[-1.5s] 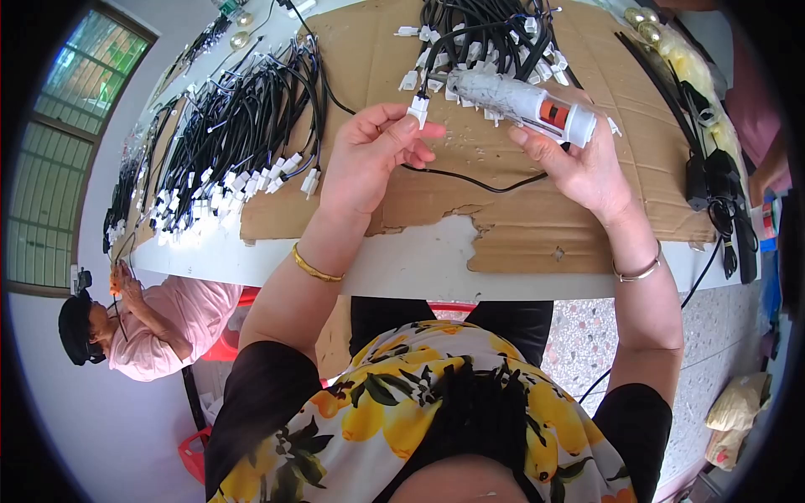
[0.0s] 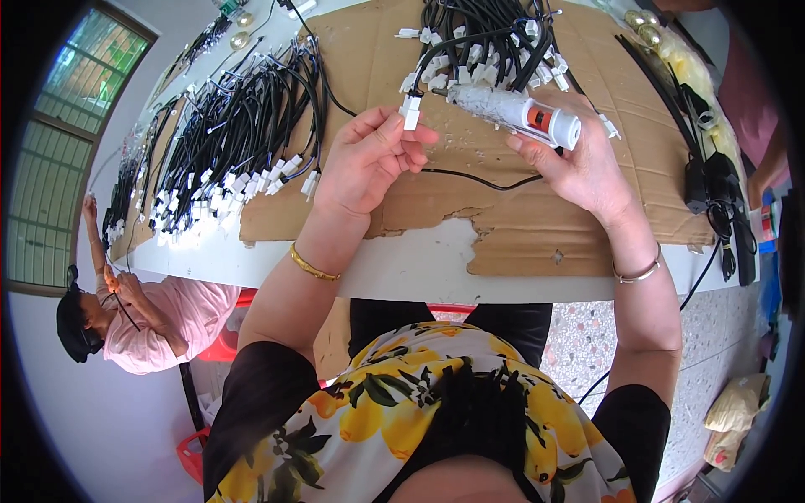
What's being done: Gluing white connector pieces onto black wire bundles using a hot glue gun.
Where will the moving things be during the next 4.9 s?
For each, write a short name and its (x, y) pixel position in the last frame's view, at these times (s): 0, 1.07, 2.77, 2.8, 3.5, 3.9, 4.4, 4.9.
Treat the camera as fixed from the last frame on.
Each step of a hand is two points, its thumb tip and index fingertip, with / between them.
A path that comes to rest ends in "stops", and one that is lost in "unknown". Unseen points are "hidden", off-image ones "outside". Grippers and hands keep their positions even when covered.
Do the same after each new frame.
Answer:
white hot glue gun: (521, 114) (584, 51) (582, 67) (583, 67) (567, 66) (561, 66) (558, 75) (556, 77)
black wire with white connector: (436, 48) hidden (270, 116) (271, 115) (280, 113) (273, 115) stops
left hand: (392, 116)/(415, 114) outside (269, 184)/(266, 178) (269, 183)/(267, 177) (275, 184)/(270, 181) (245, 240)/(248, 241) (345, 401)/(346, 403) (238, 196)/(234, 192)
right hand: (517, 142)/(529, 121) (569, 64)/(564, 54) (561, 84)/(558, 78) (561, 84)/(557, 78) (551, 86)/(550, 71) (543, 90)/(547, 70) (540, 95)/(547, 70) (541, 100)/(548, 77)

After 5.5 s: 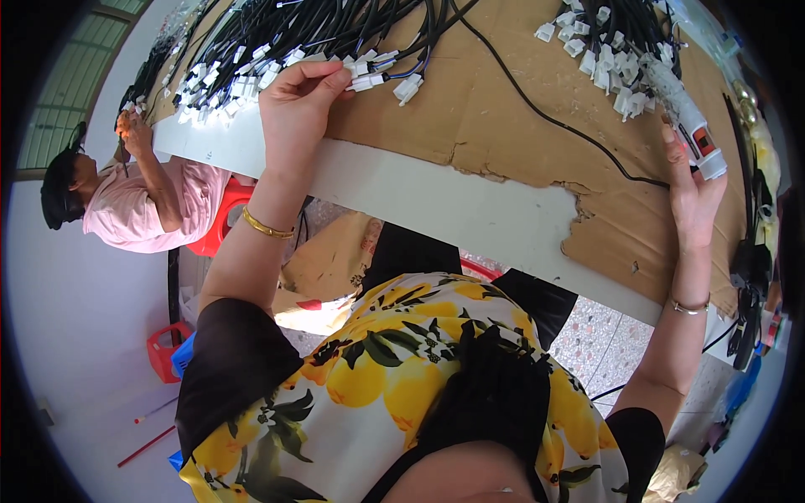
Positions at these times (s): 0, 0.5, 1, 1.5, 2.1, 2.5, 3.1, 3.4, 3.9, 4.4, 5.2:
white hot glue gun: (687, 122) (684, 122) (679, 114) (686, 108) (676, 103) (674, 105) (670, 103) (669, 104) (673, 104) (682, 106) (666, 116)
black wire with white connector: (384, 23) (392, 34) hidden hidden (476, 28) (471, 26) (469, 34) stops
left hand: (343, 73)/(342, 66) (313, 45)/(316, 39) outside unknown
right hand: (669, 133)/(672, 112) (664, 133)/(667, 112) (660, 130)/(667, 111) (665, 125)/(670, 104) (660, 126)/(664, 108) (657, 125)/(660, 107) (652, 127)/(657, 109) (650, 125)/(656, 109) (654, 123)/(661, 106) (664, 117)/(670, 103) (654, 134)/(664, 122)

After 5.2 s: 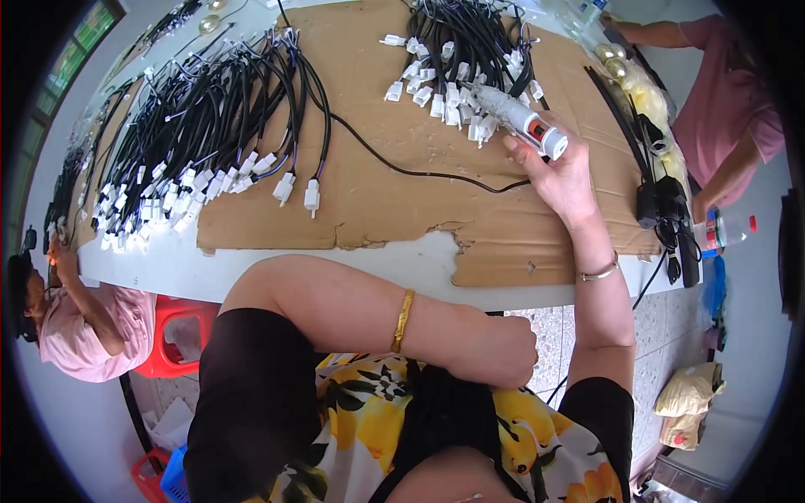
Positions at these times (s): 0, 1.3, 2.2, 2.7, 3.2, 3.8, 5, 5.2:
white hot glue gun: (521, 122) (628, 131) (614, 118) (613, 118) (619, 120) (624, 124) (605, 109) (600, 109)
black wire with white connector: hidden hidden hidden (432, 1) (459, 31) (477, 53) (439, 19) (429, 27)
left hand: (498, 366)/(504, 357) (531, 207)/(551, 200) (417, 48)/(395, 43) outside outside (447, 88)/(455, 89) (408, 126)/(413, 79) (396, 130)/(403, 85)
right hand: (513, 144)/(521, 128) (619, 133)/(600, 123) (608, 125)/(586, 117) (603, 123)/(584, 116) (608, 123)/(590, 114) (614, 128)/(595, 118) (583, 113)/(573, 109) (579, 114)/(572, 109)

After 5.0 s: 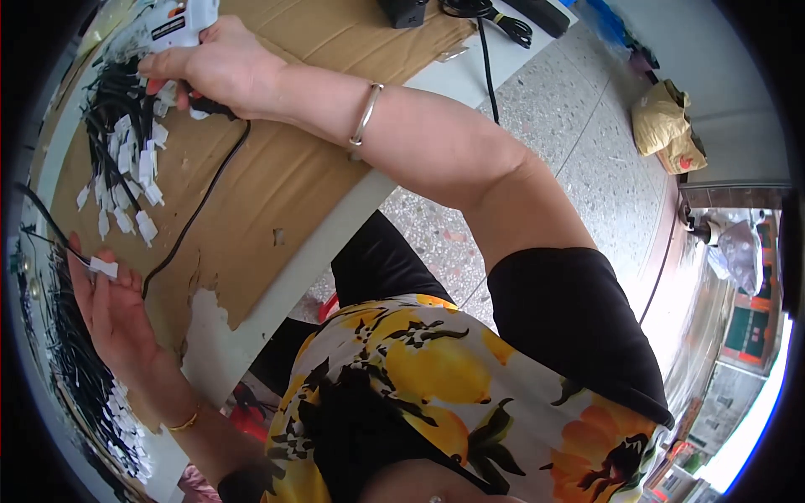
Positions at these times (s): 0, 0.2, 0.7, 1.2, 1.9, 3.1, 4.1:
white hot glue gun: (174, 28) (170, 35) (196, 96) (163, 42) (125, 121) (143, 179) (148, 167)
black wire with white connector: (40, 209) (46, 215) (56, 221) (65, 229) (65, 215) (75, 207) (77, 204)
left hand: (100, 280)/(81, 236) (102, 287)/(85, 243) (101, 284)/(83, 238) (106, 277)/(85, 236) (112, 261)/(91, 236) (121, 256)/(104, 249) (120, 255)/(106, 254)
right hand: (149, 73)/(152, 76) (148, 80)/(150, 79) (146, 61)/(150, 81) (160, 71)/(159, 82) (137, 162)/(130, 147) (164, 214)/(146, 198) (165, 206)/(157, 178)

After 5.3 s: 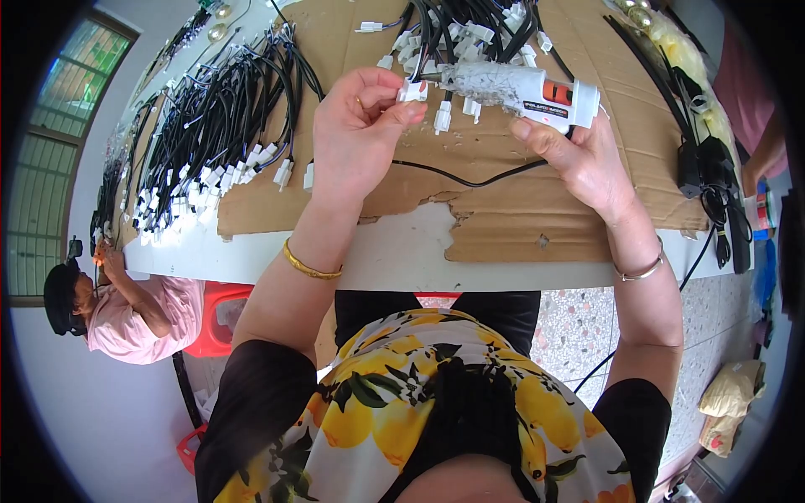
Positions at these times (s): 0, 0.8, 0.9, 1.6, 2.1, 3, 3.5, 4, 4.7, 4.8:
black wire with white connector: (424, 25) (411, 19) (414, 21) (429, 42) (442, 47) stops
left hand: (412, 103)/(400, 84) (408, 105)/(399, 95) (407, 106)/(397, 94) (399, 104)/(396, 97) (396, 102)/(396, 103) (396, 103)/(396, 98) (397, 103)/(399, 101) (397, 102)/(398, 102) (408, 101)/(400, 85) (408, 99)/(399, 83)

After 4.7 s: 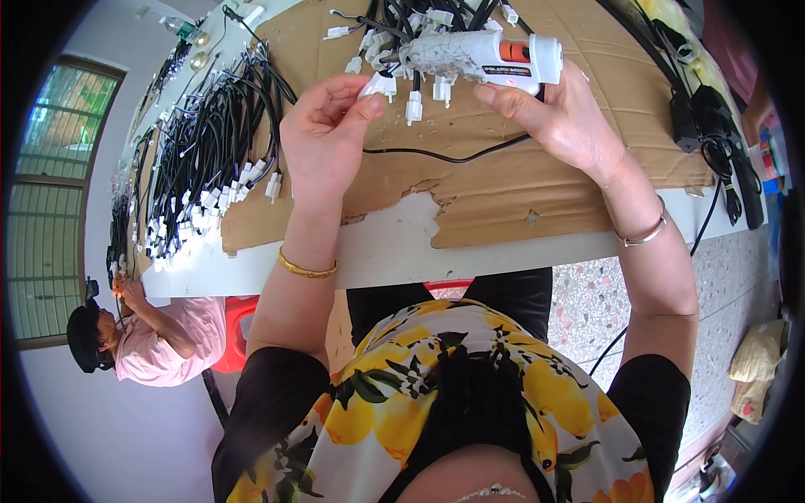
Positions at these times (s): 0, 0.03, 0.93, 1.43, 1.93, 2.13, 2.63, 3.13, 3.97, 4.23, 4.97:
left hand: (375, 99)/(364, 84) (374, 97)/(363, 83) (353, 91)/(354, 82) (356, 92)/(358, 81) (349, 93)/(356, 83) (350, 97)/(361, 86) (344, 92)/(348, 77) (362, 98)/(358, 81) (378, 99)/(359, 82) (377, 99)/(357, 81) (373, 101)/(357, 88)

